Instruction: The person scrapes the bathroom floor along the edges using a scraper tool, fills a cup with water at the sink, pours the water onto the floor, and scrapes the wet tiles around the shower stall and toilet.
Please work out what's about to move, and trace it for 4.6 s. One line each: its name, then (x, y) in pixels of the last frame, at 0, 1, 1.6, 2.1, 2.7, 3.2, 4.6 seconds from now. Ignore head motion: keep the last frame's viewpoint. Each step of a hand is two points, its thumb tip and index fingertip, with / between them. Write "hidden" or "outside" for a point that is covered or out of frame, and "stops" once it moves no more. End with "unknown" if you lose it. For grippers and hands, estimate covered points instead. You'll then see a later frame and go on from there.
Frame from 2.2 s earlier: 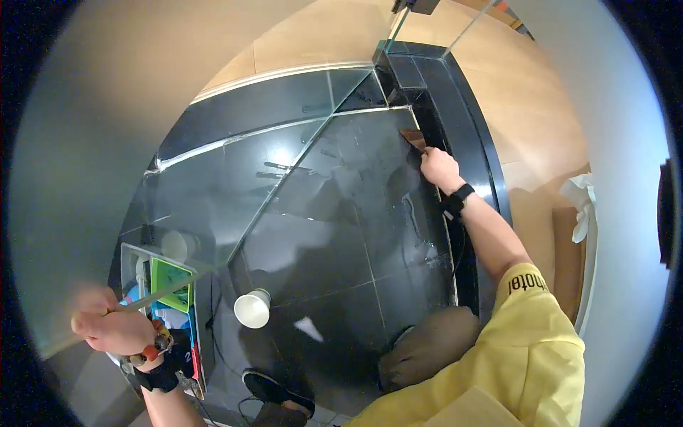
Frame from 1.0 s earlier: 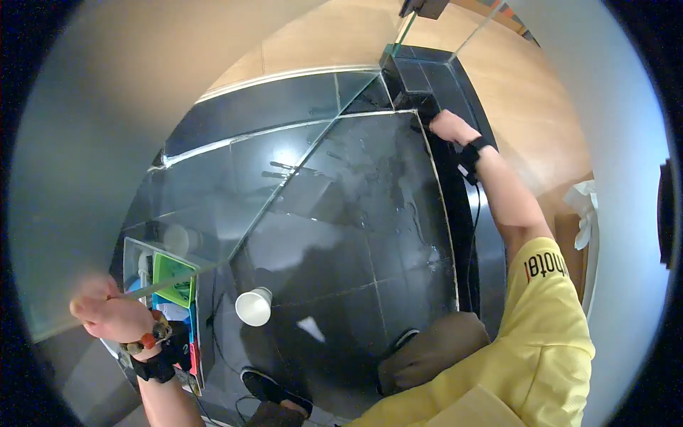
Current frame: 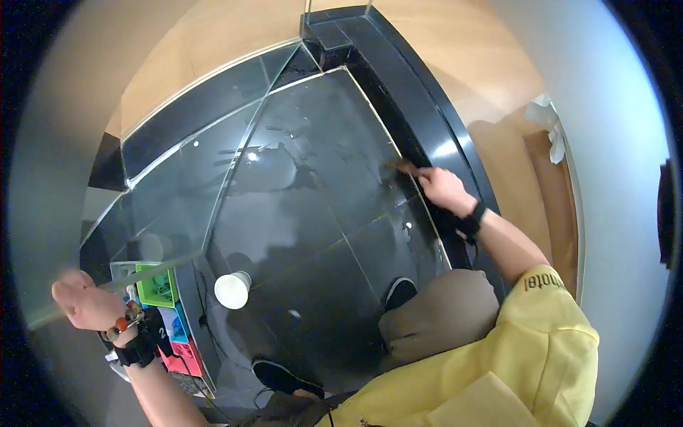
metal scraper: (401, 167) (411, 197) (424, 222) (412, 193) (412, 199) (407, 187) (418, 215)
frosted glass door: (115, 149) (122, 151) (124, 139) (121, 135) (141, 125) (113, 145) (122, 143)
right hand: (422, 178)/(420, 177) (431, 225)/(431, 215) (438, 239)/(437, 232) (430, 212)/(427, 206) (431, 219)/(428, 213) (426, 209)/(425, 202) (435, 240)/(433, 235)

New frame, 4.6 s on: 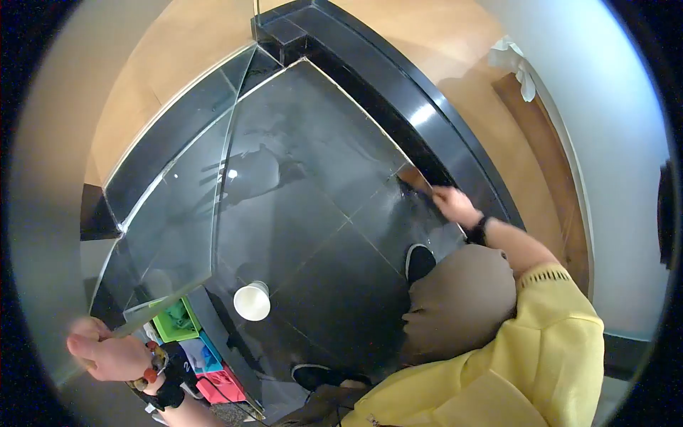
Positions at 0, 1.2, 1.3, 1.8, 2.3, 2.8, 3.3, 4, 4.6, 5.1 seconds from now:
metal scraper: (414, 178) (385, 145) (420, 185) (441, 217) (485, 264) (502, 291) (510, 301) (475, 246) (485, 288) (428, 203)
frosted glass door: (107, 173) (107, 175) (107, 178) (110, 137) (124, 102) (172, 63) (231, 49) (280, 45) (407, 65) (407, 65)
left hand: (67, 332)/(88, 327) (69, 333)/(87, 326) (70, 331)/(86, 322) (71, 330)/(96, 325) (95, 344)/(111, 325) (194, 360)/(202, 347) (393, 335)/(351, 340) (504, 221)/(489, 225) (293, 299)/(282, 285) (263, 327)/(263, 321)
right hand: (437, 197)/(433, 194) (411, 158)/(408, 156) (441, 199)/(438, 194) (461, 242)/(458, 232) (494, 282)/(493, 273) (505, 308)/(505, 299) (513, 317)/(513, 310) (486, 269)/(486, 256) (494, 305)/(494, 294) (441, 216)/(438, 207)

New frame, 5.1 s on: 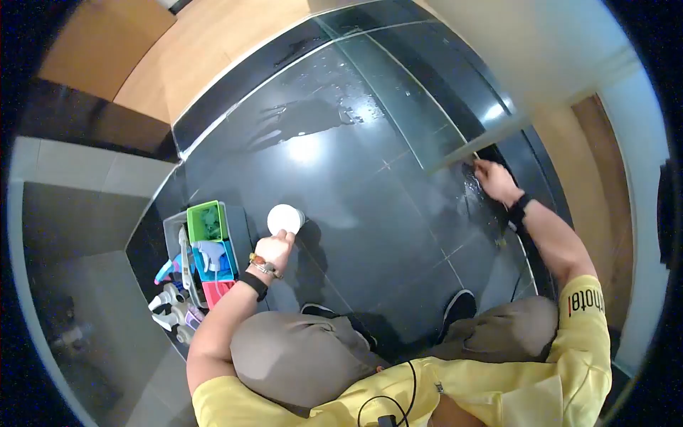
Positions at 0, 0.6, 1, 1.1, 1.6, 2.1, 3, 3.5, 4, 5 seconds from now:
metal scraper: (467, 159) (487, 168) (490, 177) (487, 177) hidden hidden (306, 231) (306, 232) (314, 224) (310, 387)
white paper cup: (285, 220) (244, 226) (201, 313) (205, 307) (220, 305) stops
left hand: (284, 245)/(286, 239) (243, 255)/(236, 248) (208, 328)/(200, 325) (211, 322)/(205, 319) (169, 393)/(155, 388) unknown
right hand: (480, 173)/(478, 165) (501, 171)/(498, 170) (519, 184)/(514, 174) (513, 182)/(507, 173) (498, 168)/(494, 164) (497, 207)/(493, 203) (328, 227)/(324, 218) (329, 228)/(324, 218) (334, 213)/(326, 205) (311, 381)/(301, 377)

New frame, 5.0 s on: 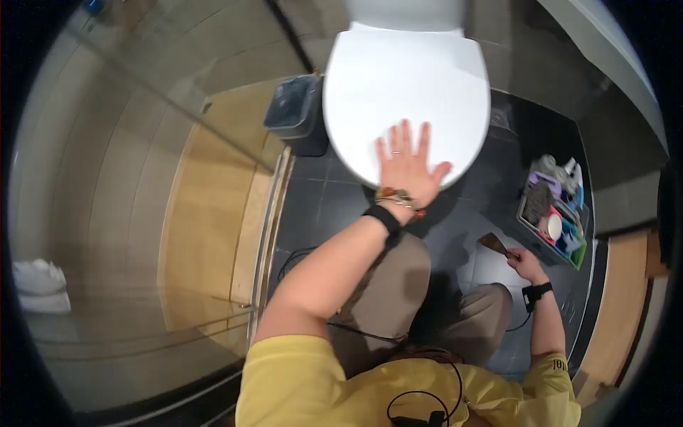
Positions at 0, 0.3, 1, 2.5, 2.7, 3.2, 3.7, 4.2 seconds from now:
metal scraper: (494, 244) (462, 235) (366, 222) hidden hidden hidden hidden hidden
white paper cup: (553, 226) (553, 226) (553, 226) (553, 226) (553, 226) (553, 226) (553, 223) (567, 220)
gray trash bin with plastic liner: (297, 112) (297, 112) (297, 112) (419, 249) (479, 260) (550, 321) (559, 329) (559, 329)
left hand: (445, 164)/(422, 124) (423, 158)/(401, 120) (265, 130)/(251, 132) (386, 218)/(385, 216) (444, 231)/(439, 232) (543, 307)/(536, 299) (540, 237)/(546, 228) (533, 248)/(556, 228)
right hand: (509, 263)/(509, 252) (485, 252)/(483, 239) (389, 237)/(386, 226) (409, 297)/(403, 287) (411, 294)/(407, 282) (426, 284)/(427, 275) (436, 299)/(437, 301) (452, 272)/(452, 271)

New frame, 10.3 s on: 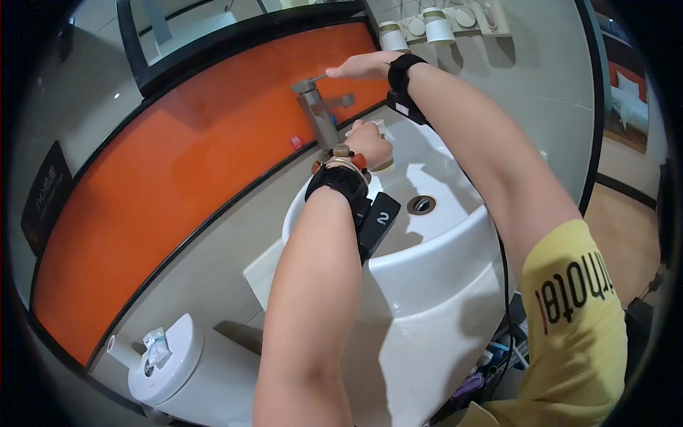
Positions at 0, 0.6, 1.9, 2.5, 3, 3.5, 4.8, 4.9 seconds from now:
white paper cup: (381, 149) (395, 121) hidden hidden outside outside outside (475, 415)
left hand: (389, 143)/(371, 131) (395, 102)/(382, 105) unknown
right hand: (320, 70)/(334, 68) (623, 292)/(611, 254) outside outside outside outside outside outside

